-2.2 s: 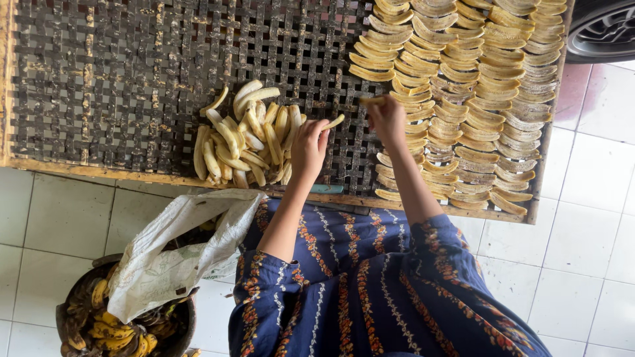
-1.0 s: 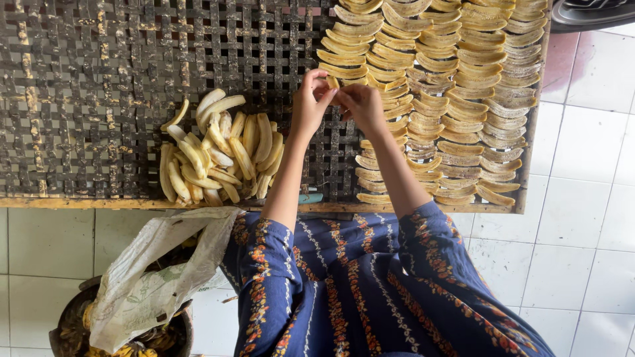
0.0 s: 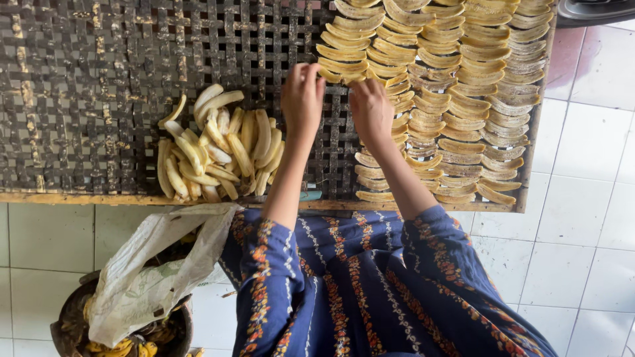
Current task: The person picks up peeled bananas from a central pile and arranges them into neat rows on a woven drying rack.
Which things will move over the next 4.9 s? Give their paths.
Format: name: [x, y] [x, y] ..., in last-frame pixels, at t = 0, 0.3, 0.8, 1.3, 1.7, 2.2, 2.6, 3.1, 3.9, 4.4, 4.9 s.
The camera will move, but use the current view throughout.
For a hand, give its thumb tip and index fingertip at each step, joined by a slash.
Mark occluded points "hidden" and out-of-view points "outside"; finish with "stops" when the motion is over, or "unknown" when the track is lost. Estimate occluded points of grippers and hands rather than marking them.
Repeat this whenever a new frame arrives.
peeled banana slice: hidden hidden hidden [298, 154] [346, 99] [345, 94] [346, 99] stops
peeled banana slice: hidden hidden hidden [282, 153] [283, 165] [282, 164] [284, 163] [340, 109] [347, 109] stops
peeled banana slice: hidden hidden hidden hidden hidden hidden hidden hidden [301, 175] [338, 135] [345, 112]
left hand: [318, 76]/[314, 71] [245, 115]/[238, 109] [246, 160]/[241, 149] [288, 152]/[288, 147] [259, 145]/[265, 134] [256, 143]/[266, 138] [260, 143]/[273, 134] [293, 165]/[281, 144] [299, 152]/[296, 149] [292, 150]/[293, 147] [286, 154]/[289, 138]
right hand: [349, 96]/[348, 87] [288, 157]/[278, 131] [276, 159]/[271, 150] [299, 158]/[298, 148] [354, 93]/[355, 91] [351, 93]/[365, 87] [313, 131]/[311, 120] [348, 106]/[345, 101] [305, 178]/[305, 161] [344, 131]/[339, 128] [351, 114]/[367, 104]

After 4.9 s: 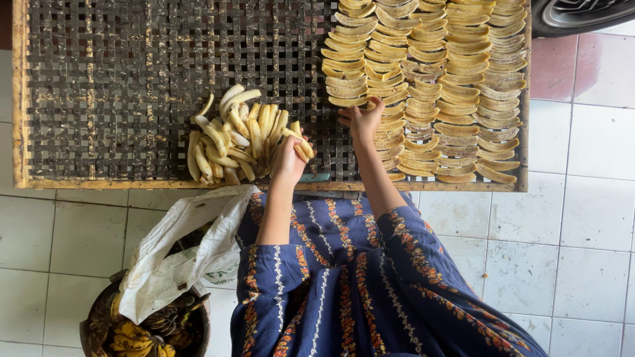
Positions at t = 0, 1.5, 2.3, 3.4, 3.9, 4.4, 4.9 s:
peeled banana slice: [300, 143] [350, 115] stops
peeled banana slice: [300, 151] [312, 144] [345, 122] stops
peeled banana slice: [296, 129] [316, 129] [307, 140] [311, 138] [360, 143] [367, 140] [340, 130]
peeled banana slice: hidden hidden [297, 145] [302, 144] [319, 140] [330, 124] [314, 128]
left hand: [299, 140]/[302, 130] [315, 137]/[316, 137] [311, 141]/[309, 145] [314, 141]/[311, 143] [327, 139]/[326, 132] [334, 128]/[329, 114] [319, 131]/[312, 124]
right hand: [354, 106]/[367, 98] [324, 147]/[326, 134] [348, 123]/[342, 126] [322, 152]/[324, 136] [357, 142]/[355, 136] [371, 149]/[371, 134] [346, 133]/[348, 127]

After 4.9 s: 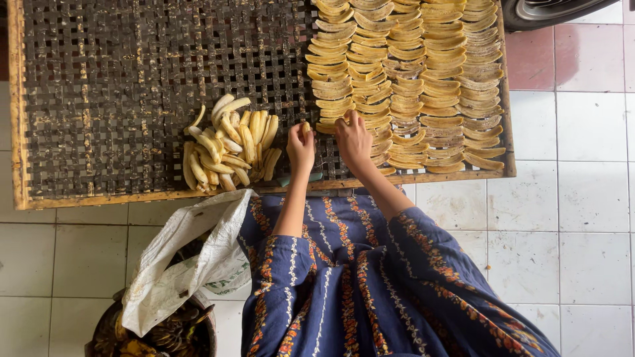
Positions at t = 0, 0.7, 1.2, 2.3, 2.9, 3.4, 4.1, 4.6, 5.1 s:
knife with teal handle: [310, 178] [310, 178] [310, 178] [310, 178] [281, 187] [363, 145] [409, 131] stops
peeled banana slice: [306, 129] [316, 141] [311, 135] [332, 143] stops
peeled banana slice: hidden hidden hidden hidden hidden hidden [297, 153] [323, 150] [327, 150]
peeled banana slice: hidden hidden hidden hidden hidden hidden [291, 157] [308, 155] [297, 152]
left hand: [310, 131]/[304, 125] [313, 135]/[313, 129] [314, 136]/[305, 131] [291, 152]/[283, 147] [260, 167]/[249, 168] [264, 151]/[252, 154] [296, 157]/[301, 152] [313, 159]/[316, 154] [301, 155]/[304, 147]
right hand: [336, 131]/[338, 125] [337, 134]/[339, 127] [342, 141]/[336, 131] [343, 148]/[344, 145] [303, 186]/[300, 172] [380, 154]/[382, 146] [337, 164]/[334, 149] [324, 159]/[328, 150] [334, 155]/[333, 148]

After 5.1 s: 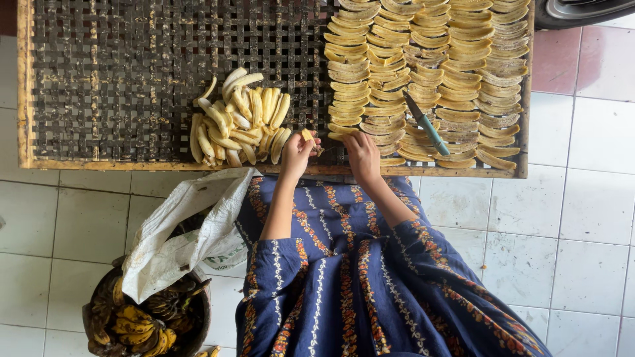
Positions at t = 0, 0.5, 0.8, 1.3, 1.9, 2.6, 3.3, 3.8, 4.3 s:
peeled banana slice: [308, 137] [330, 138] [336, 143] [343, 143] stops
peeled banana slice: hidden hidden hidden hidden [269, 137] [321, 144] [333, 152] hidden hidden
peeled banana slice: [280, 145] [280, 145] [280, 145] [280, 145] [283, 137] [311, 133] [313, 136] [336, 149] [348, 149]
left hand: [312, 140]/[315, 133] [328, 138]/[334, 136] [330, 143]/[330, 137] [334, 143]/[330, 139] [279, 138]/[273, 131] [316, 149]/[315, 142] [308, 143]/[301, 140] [321, 151]/[325, 146] [342, 154]/[343, 149]
right hand: [346, 143]/[345, 135] [342, 158]/[342, 140] [351, 151]/[352, 140] [361, 147]/[353, 139] [364, 143]/[360, 136] [336, 160]/[338, 137] [349, 158]/[344, 152] [344, 162]/[344, 148] [346, 155]/[345, 156]

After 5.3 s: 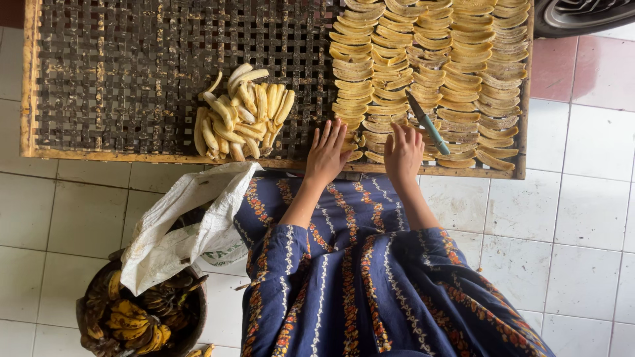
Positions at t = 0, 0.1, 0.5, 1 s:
left hand: [352, 151]/[344, 124] [353, 152]/[347, 125] [342, 144]/[326, 122] [346, 153]/[327, 132]
right hand: [389, 136]/[393, 124] [388, 138]/[392, 124] [392, 137]/[397, 123] [422, 142]/[434, 127]

